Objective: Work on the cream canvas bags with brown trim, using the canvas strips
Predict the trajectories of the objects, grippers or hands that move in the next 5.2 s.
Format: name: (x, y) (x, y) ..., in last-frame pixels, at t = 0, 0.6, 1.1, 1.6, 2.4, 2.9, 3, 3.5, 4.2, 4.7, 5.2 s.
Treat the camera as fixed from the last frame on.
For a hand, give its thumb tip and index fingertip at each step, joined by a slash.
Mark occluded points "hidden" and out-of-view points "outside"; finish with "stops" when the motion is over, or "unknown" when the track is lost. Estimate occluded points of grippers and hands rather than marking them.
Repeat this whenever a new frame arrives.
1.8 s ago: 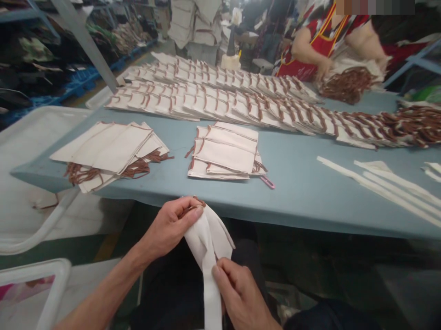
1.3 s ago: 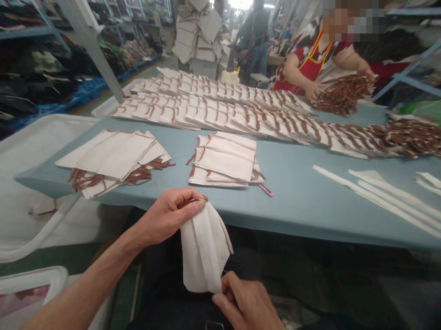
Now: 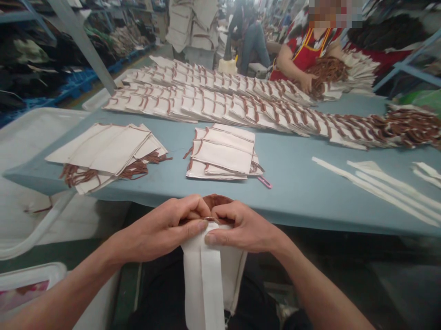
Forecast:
cream canvas bag with brown trim: (212, 266) (209, 267) (208, 271) (204, 271) (202, 263) (179, 233) (162, 238) (81, 245) (7, 215) stops
cream canvas strip: (212, 284) (213, 273) (213, 280) (204, 284) (190, 309) hidden hidden hidden hidden hidden hidden
cream canvas bag with brown trim: (100, 148) (100, 148) (100, 148) (100, 148) (100, 148) (100, 148) (100, 148) (100, 148) (100, 148) (93, 150) (67, 145)
left hand: (211, 222)/(203, 230) (200, 226)/(211, 230) (196, 240)/(210, 244) (204, 241)/(177, 257) (194, 267)/(167, 285) outside outside outside outside (131, 156)/(124, 147) (65, 129)/(61, 129)
right hand: (200, 240)/(228, 235) (210, 231)/(230, 234) (209, 233)/(224, 253) (215, 246)/(217, 265) (204, 262)/(207, 291) (122, 286)/(153, 289) (87, 279)/(122, 284) (176, 193)/(184, 203) (181, 192)/(190, 202) stops

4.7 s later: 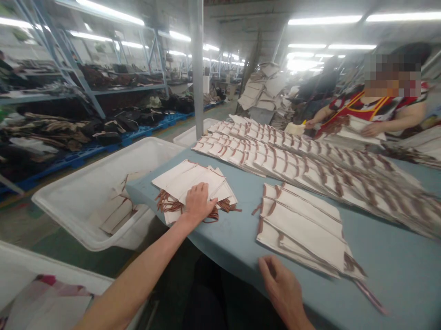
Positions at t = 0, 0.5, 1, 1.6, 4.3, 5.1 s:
cream canvas bag with brown trim: (188, 182) (175, 174) (162, 228) (278, 299) hidden hidden
left hand: (215, 196)/(210, 186) (185, 166)/(181, 164) (142, 211)/(148, 208) outside unknown
right hand: (260, 258)/(261, 270) (261, 258)/(262, 271) outside/(226, 274) (327, 329)/outside outside outside

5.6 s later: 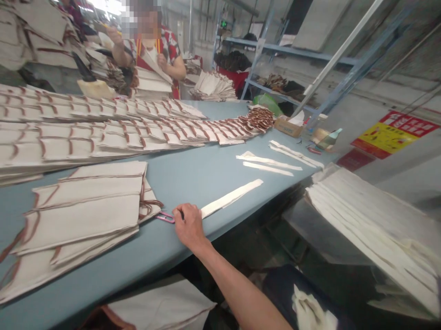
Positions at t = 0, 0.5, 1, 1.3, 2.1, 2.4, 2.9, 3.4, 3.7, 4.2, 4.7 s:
right hand: (176, 212)/(173, 216) (160, 224)/(158, 226) outside unknown

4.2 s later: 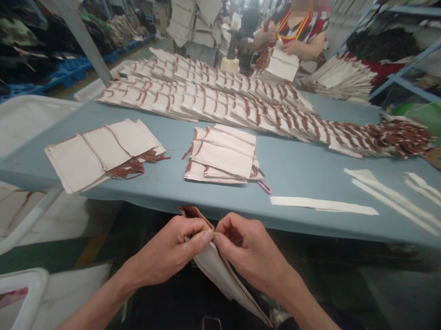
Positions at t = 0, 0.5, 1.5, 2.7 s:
cream canvas bag with brown trim: (217, 266) (212, 254) (251, 231) (262, 229)
left hand: (212, 232)/(199, 255) (211, 227)/(213, 250) (258, 215)/(252, 229) (284, 200)/(284, 204)
right hand: (217, 236)/(219, 246) (230, 252)/(219, 243) (266, 228)/(263, 224) (298, 198)/(290, 198)

